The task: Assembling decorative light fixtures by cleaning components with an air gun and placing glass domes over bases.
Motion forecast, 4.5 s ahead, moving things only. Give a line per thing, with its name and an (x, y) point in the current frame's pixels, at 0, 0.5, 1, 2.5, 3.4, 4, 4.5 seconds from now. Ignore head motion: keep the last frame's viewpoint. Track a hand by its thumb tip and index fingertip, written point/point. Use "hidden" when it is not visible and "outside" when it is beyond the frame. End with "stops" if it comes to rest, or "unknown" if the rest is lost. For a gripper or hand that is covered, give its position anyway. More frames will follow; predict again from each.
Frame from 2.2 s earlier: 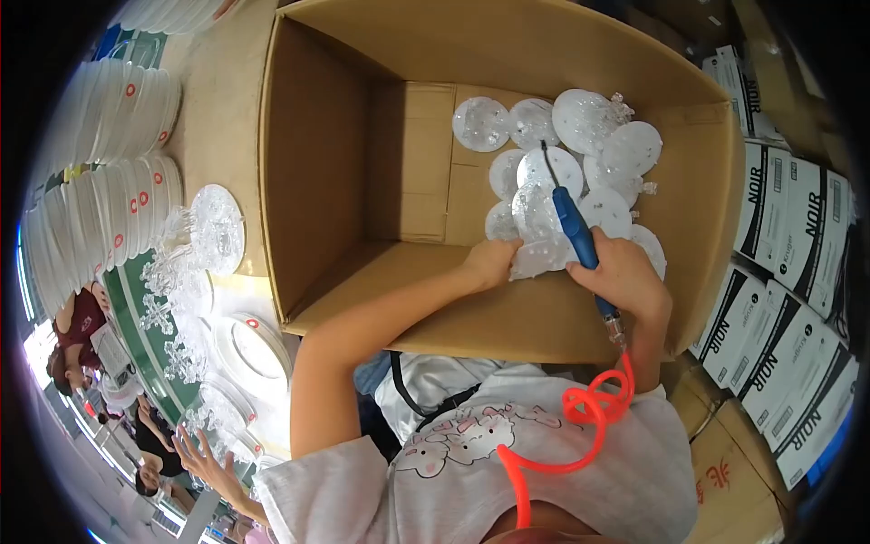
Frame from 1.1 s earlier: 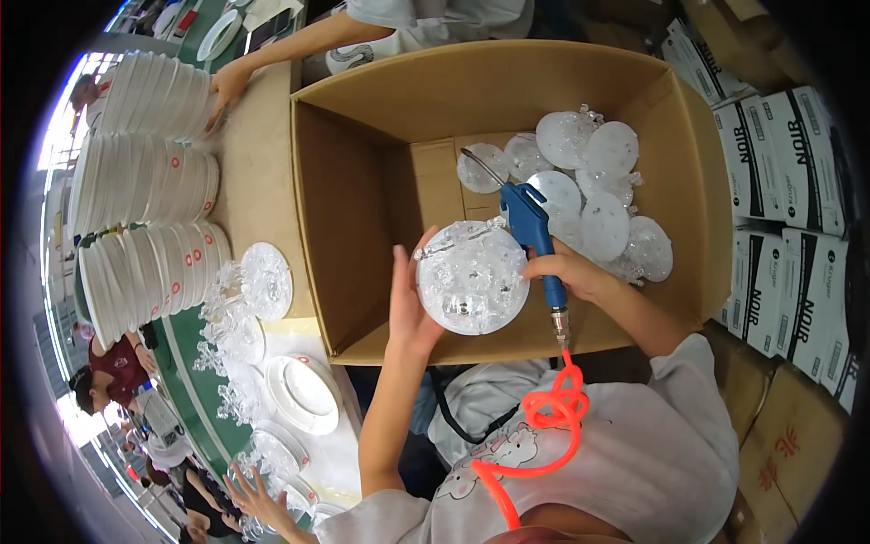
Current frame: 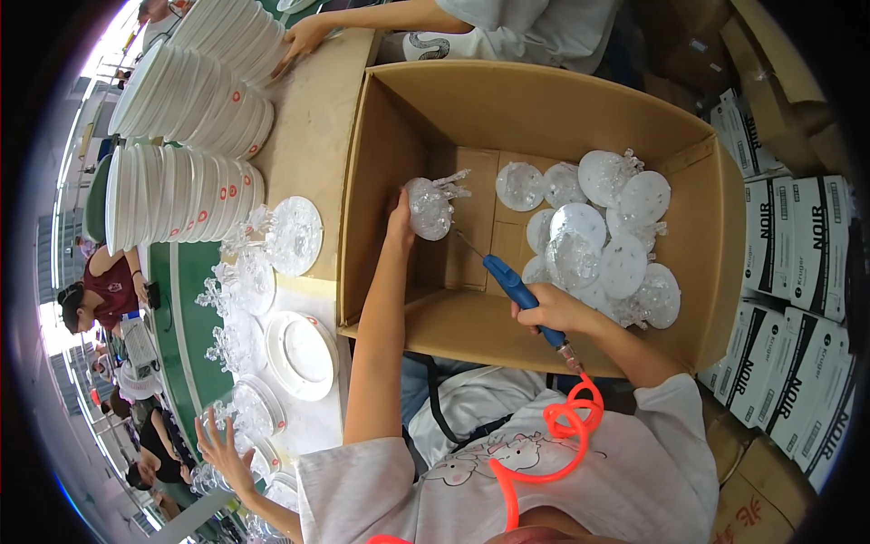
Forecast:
blue air gun: (515, 288) (521, 282) (515, 285) (516, 296) (521, 271) hidden hidden
clear crystal ornament on disc: (431, 208) (427, 208) (428, 218) (427, 215) (427, 198) (280, 360) (305, 432)
left hand: (402, 186)/(417, 185) (402, 187)/(414, 185) (405, 193)/(409, 191) (403, 193)/(416, 192) (399, 180)/(413, 176) (253, 392)/(245, 367) (283, 461)/(277, 433)
right hand: (521, 320)/(519, 316) (524, 311)/(525, 309) (522, 319)/(515, 315) (525, 325)/(522, 322) (518, 296)/(524, 300) (493, 216)/(481, 236) (398, 354)/(373, 331)

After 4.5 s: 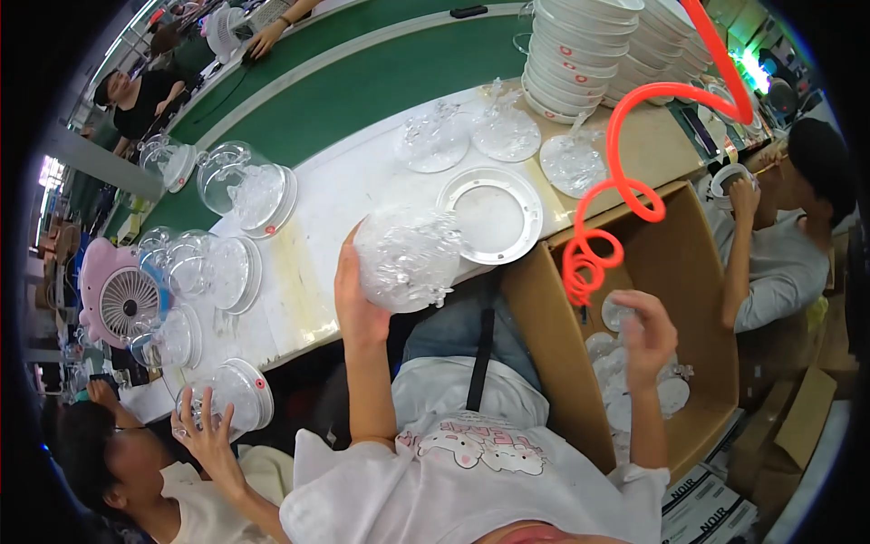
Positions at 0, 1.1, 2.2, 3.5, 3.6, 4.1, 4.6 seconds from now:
clear crystal ornament on disc: (405, 257) (518, 173) (469, 216) (448, 226) (447, 225) (444, 224) (399, 238)
white ring base: (489, 215) (419, 234) (416, 245) (446, 229) (446, 229) (448, 230) (405, 248)
left hand: (342, 247)/(366, 221) (380, 261)/(387, 252) (427, 293)/(368, 220) (459, 283)/(401, 217) (459, 284)/(402, 217) (457, 284)/(403, 218) (428, 292)/(357, 238)
right hand: (618, 316)/(623, 289) (569, 141)/(564, 126) (494, 167)/(495, 157) (482, 193)/(491, 183) (481, 192)/(490, 183) (474, 190)/(485, 181) (419, 221)/(412, 197)

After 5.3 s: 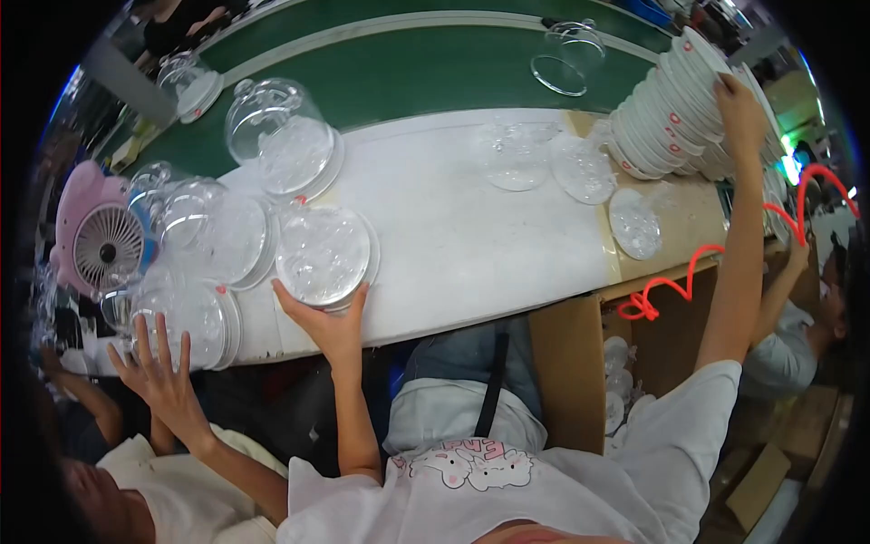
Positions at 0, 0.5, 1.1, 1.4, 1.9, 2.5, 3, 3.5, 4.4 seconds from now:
white ring base: (707, 79) (468, 269) (475, 260) (475, 260) (459, 259) stops
clear glass dome: (567, 58) (567, 58) (567, 58) (567, 58) (567, 58) (567, 58) (567, 58) (506, 51) (96, 239)
left hand: (365, 284)/(281, 278) (448, 325)/(379, 289) (430, 301)/(451, 282) (477, 319)/(443, 252) (464, 317)/(418, 245) (481, 314)/(426, 246) (476, 310)/(425, 244) (482, 320)/(435, 254) (483, 314)/(439, 247)
right hand: (714, 81)/(720, 75) (526, 308)/(514, 299) (512, 324)/(504, 315) (565, 161)/(574, 127) (488, 146)/(502, 130) (524, 154)/(505, 144) (530, 71)/(507, 55) (530, 22)/(539, 15) (184, 34)/outside

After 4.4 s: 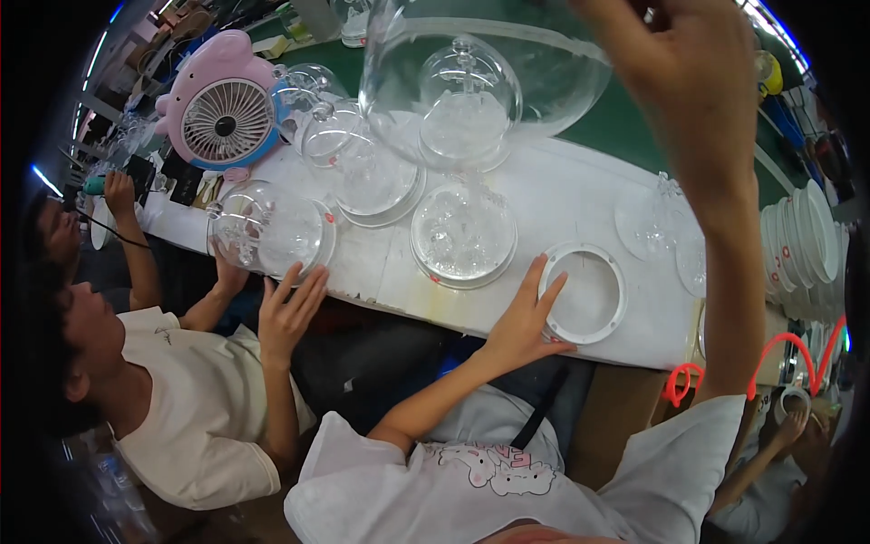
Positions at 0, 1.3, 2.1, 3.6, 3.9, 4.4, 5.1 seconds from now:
clear glass dome: (476, 75) (456, 214) (277, 240) stops
clear crystal ornament on disc: (652, 218) (652, 218) (652, 218) (640, 219) (627, 246) (596, 272) (595, 274)
left hand: (571, 348)/(566, 272) (568, 347)/(562, 271) (565, 347)/(559, 271) (559, 339)/(551, 258) (559, 319)/(541, 240) (562, 321)/(544, 240) unknown
right hand: outside (425, 192)/(457, 165) (662, 199)/(671, 164) (676, 199)/(674, 195) (673, 224)/(668, 211) (628, 242)/(627, 223) (622, 250)/(622, 232)

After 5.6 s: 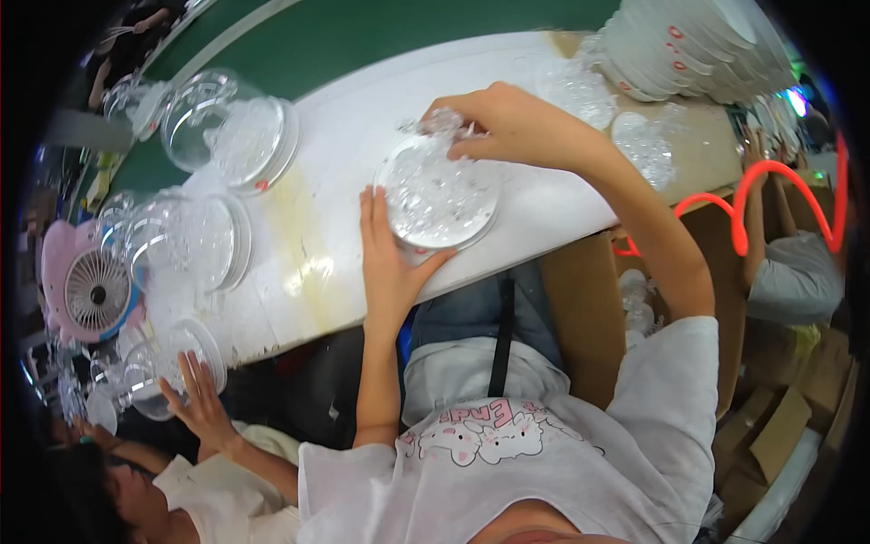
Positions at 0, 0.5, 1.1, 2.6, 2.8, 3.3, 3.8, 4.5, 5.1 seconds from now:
white ring base: (440, 199) (361, 222) (332, 229) stops
clear crystal ornament on disc: (439, 188) (354, 215) (323, 226) stops
white ring base: hidden (722, 8) outside (486, 187) (482, 200) (504, 181) (526, 174) (473, 164) (473, 164)
clear crystal ornament on disc: (576, 92) (576, 92) (576, 92) (576, 92) (576, 92) (576, 92) (561, 74) (507, 158) (520, 158)
left hand: (448, 251)/(380, 188) (372, 275)/(299, 236) (343, 292)/(276, 264) (494, 268)/(479, 215) (490, 270)/(480, 238) (529, 253)/(502, 214) (523, 233)/(464, 153) (428, 224)/(432, 167) (488, 211)/(468, 168)
right hand: (457, 150)/(430, 122) (663, 14)/outside outside (533, 143)/(522, 149) (567, 105)/(555, 91) (559, 65)/(588, 52) (566, 63)/(580, 64) (581, 193)/(576, 171) (595, 123)/(578, 95)

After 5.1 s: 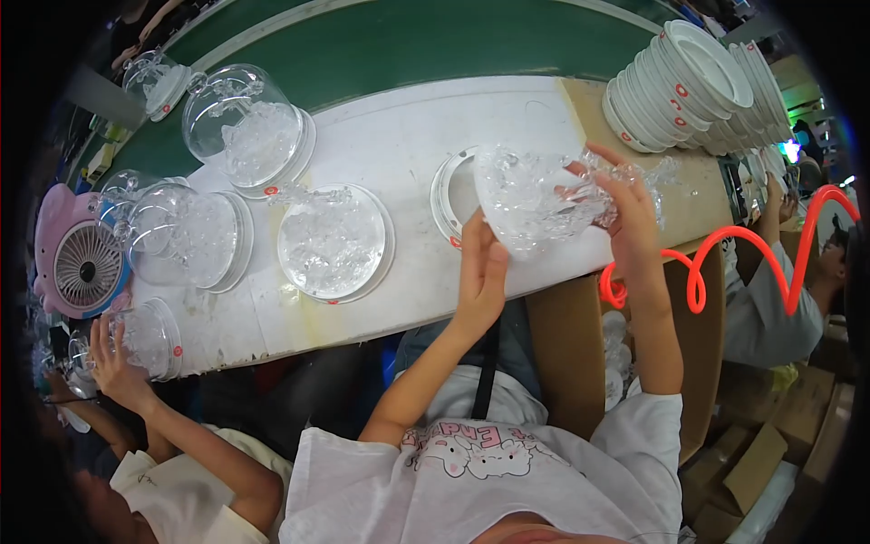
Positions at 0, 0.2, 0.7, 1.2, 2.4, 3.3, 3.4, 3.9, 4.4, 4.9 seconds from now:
white ring base: (483, 200) (493, 200) (491, 204) hidden (476, 200) (422, 153) stops
clear crystal ornament on disc: (530, 200) (527, 181) (496, 196) (495, 197) (480, 187) (418, 141) stops
white ring base: (707, 64) (707, 64) (707, 64) (707, 64) (707, 64) (699, 81) (696, 81) (702, 73) (564, 152) (507, 224)
left hand: (494, 246)/(478, 202) (489, 247)/(448, 186) (494, 258)/(439, 183) unknown
right hand: (601, 174)/(588, 146) (597, 157)/(583, 130) (541, 156)/(525, 135) (532, 157)/(511, 139) (511, 231)/(514, 148) (691, 101)/(686, 88) (687, 105)/(679, 93) (681, 89)/(685, 76) (601, 194)/(591, 162) (661, 174)/(675, 171)

